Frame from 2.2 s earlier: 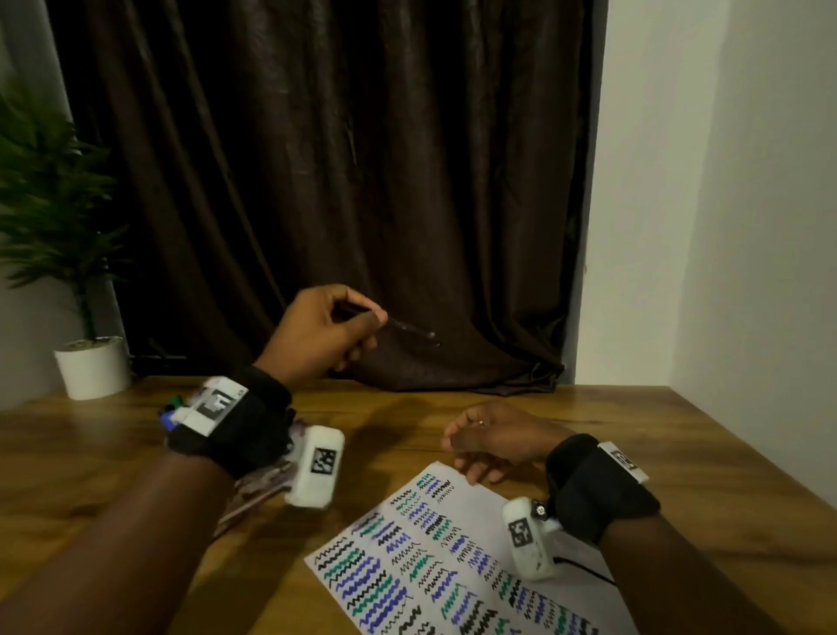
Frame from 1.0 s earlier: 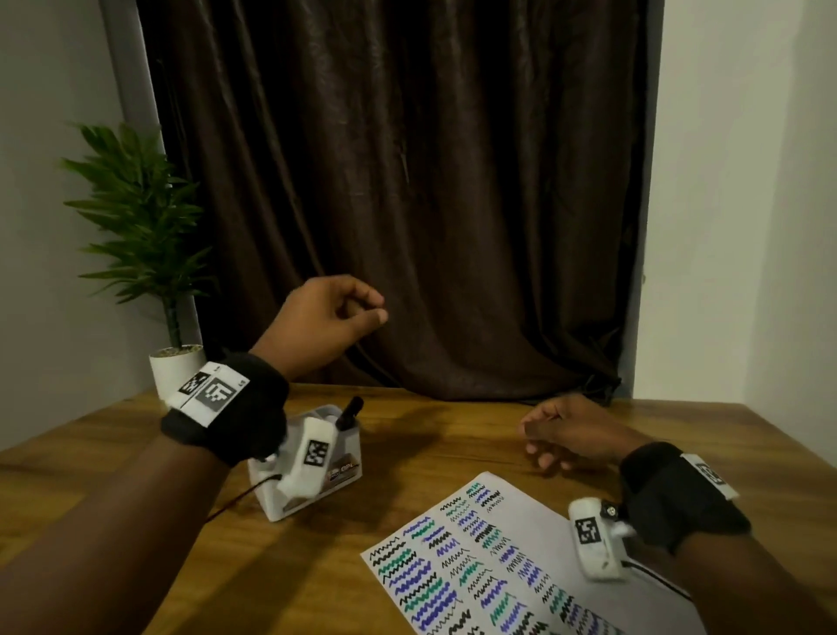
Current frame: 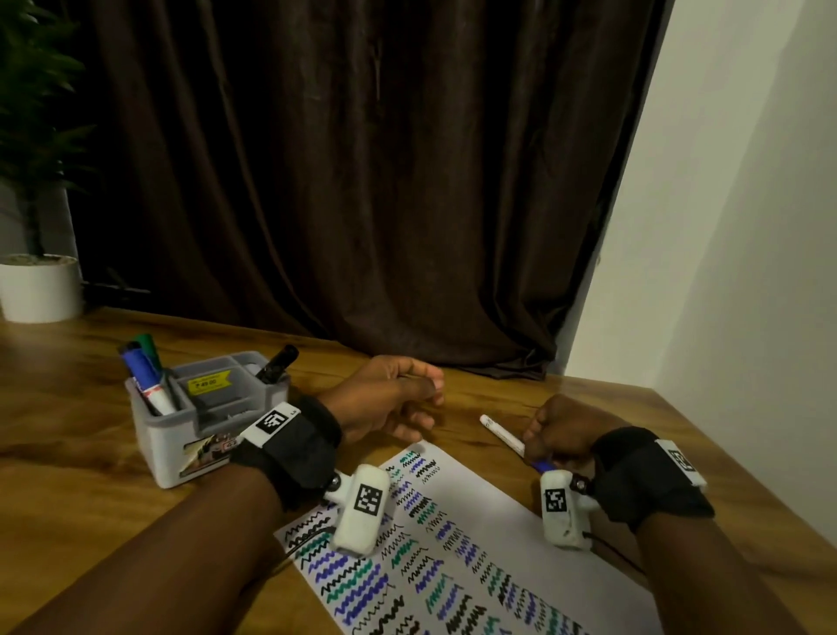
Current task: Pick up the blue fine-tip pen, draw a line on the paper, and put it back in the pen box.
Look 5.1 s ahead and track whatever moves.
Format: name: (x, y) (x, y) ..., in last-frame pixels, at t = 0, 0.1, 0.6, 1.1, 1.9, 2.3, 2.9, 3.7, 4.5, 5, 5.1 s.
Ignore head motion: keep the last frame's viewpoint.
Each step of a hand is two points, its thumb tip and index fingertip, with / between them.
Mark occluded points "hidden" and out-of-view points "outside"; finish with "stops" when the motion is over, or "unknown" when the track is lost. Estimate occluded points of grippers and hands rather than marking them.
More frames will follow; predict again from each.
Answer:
white fine-tip pen with blue cap: (517, 445) (516, 435) (480, 360) (479, 395) (480, 394) (481, 393) (502, 423) (471, 395) (460, 435) stops
left hand: (439, 383)/(445, 375) (440, 386)/(444, 377) (441, 370)/(447, 376) (447, 386)/(449, 386) (439, 380)/(442, 384) (437, 381)/(438, 385) (416, 406)/(416, 415) (415, 409)/(413, 422) stops
right hand: (526, 457)/(529, 451) (515, 440)/(519, 446) (477, 362)/(477, 353) (444, 399)/(438, 387) (442, 388)/(438, 399) (442, 387)/(437, 395) (480, 393)/(468, 389) (450, 391)/(438, 425) (444, 454)/(443, 455) stops

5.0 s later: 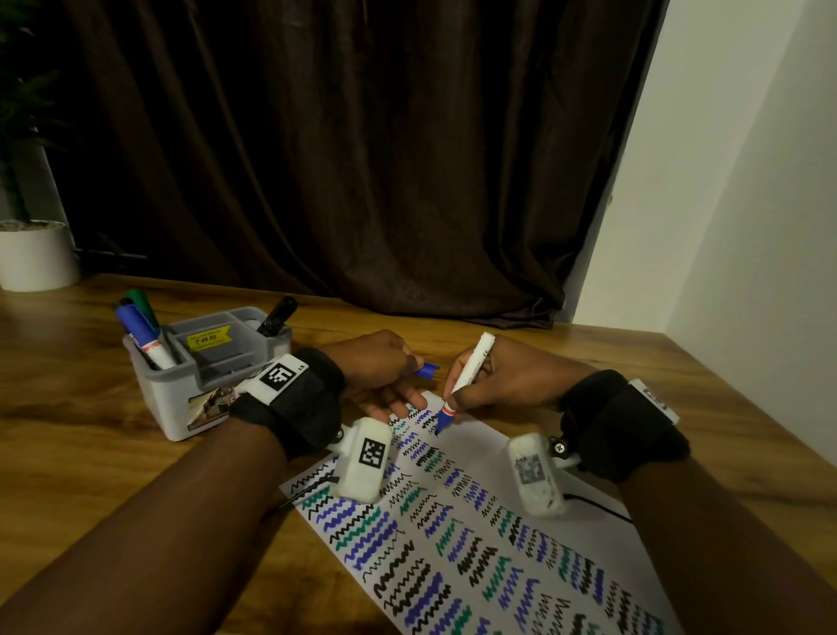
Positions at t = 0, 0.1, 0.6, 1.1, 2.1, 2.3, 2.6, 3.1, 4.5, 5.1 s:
white fine-tip pen with blue cap: (466, 382) (466, 382) (470, 379) (471, 377) (497, 325) (495, 302) (502, 289) (464, 307) (442, 297) (287, 159)
left hand: (421, 360)/(422, 372) (421, 360)/(422, 371) (421, 359)/(423, 371) (420, 359)/(422, 371) (416, 323)/(419, 331) (414, 302)/(421, 304) (409, 298)/(419, 298) (441, 309)/(450, 309) (421, 303)/(419, 291) (270, 128)/(265, 141)
right hand: (450, 402)/(448, 400) (451, 400)/(449, 399) (452, 400)/(452, 399) (454, 396)/(454, 396) (472, 338)/(471, 337) (486, 298)/(469, 299) (496, 282)/(486, 285) (464, 311)/(456, 304) (459, 358)/(454, 359) (452, 404)/(446, 396)

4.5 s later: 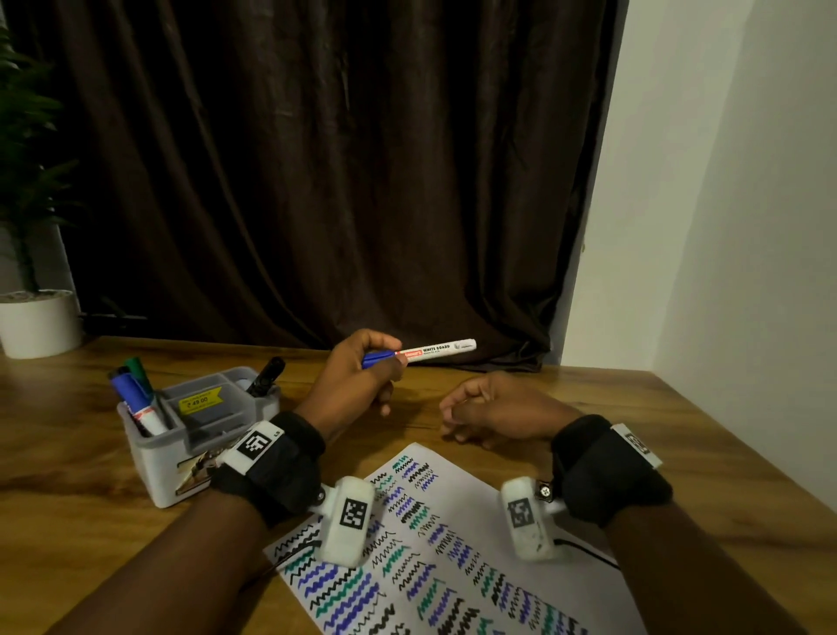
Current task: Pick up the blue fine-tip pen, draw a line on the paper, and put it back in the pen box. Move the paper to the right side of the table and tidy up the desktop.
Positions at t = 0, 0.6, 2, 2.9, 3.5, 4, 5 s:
white fine-tip pen with blue cap: (420, 354) (267, 247) (243, 380) stops
sheet of paper with colored zigzag lines: (450, 568) (450, 568) (450, 568) (679, 561) (807, 582) (795, 572) (762, 539)
left hand: (402, 358)/(400, 347) (255, 217)/(251, 226) (362, 468)/(356, 448) (563, 626)/(517, 540) outside/(527, 541) (556, 626)/(532, 527) (173, 471)/(135, 425)
right hand: (442, 410)/(437, 410) (436, 457)/(431, 449) (436, 430)/(426, 433) outside/(712, 578) outside outside/(823, 605) (358, 538)/(385, 484)

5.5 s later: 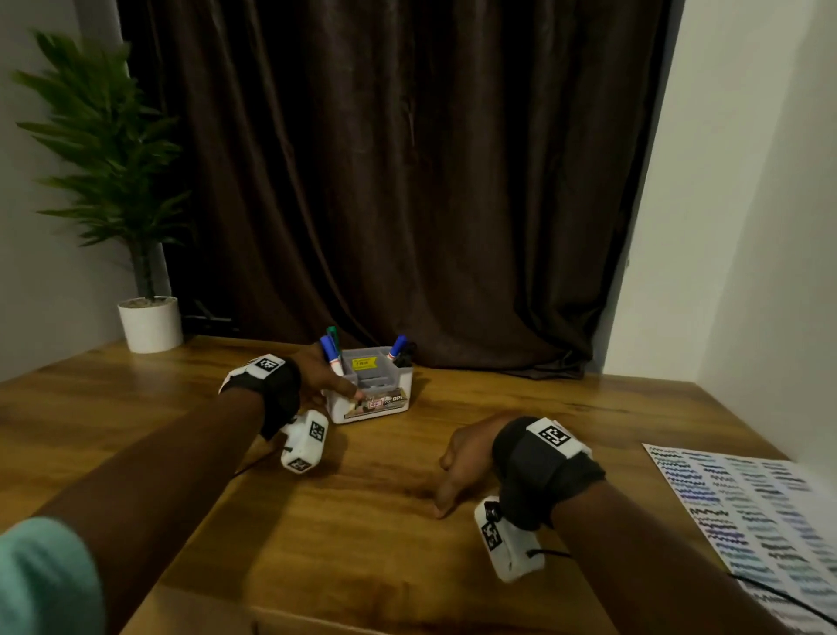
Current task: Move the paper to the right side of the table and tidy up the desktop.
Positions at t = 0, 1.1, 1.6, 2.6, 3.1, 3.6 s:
gray plastic pen box: (369, 385) (389, 361) stops
left hand: (359, 398)/(353, 383) (376, 384)/(363, 376) (498, 547)/(485, 490) (499, 498)/(485, 480) (457, 472)/(460, 426) (460, 450)/(449, 413)
right hand: (432, 509)/(446, 471) (434, 515)/(450, 484) (523, 546)/(509, 526) (542, 508)/(558, 508) (501, 491)/(506, 422) (505, 489)/(509, 430)

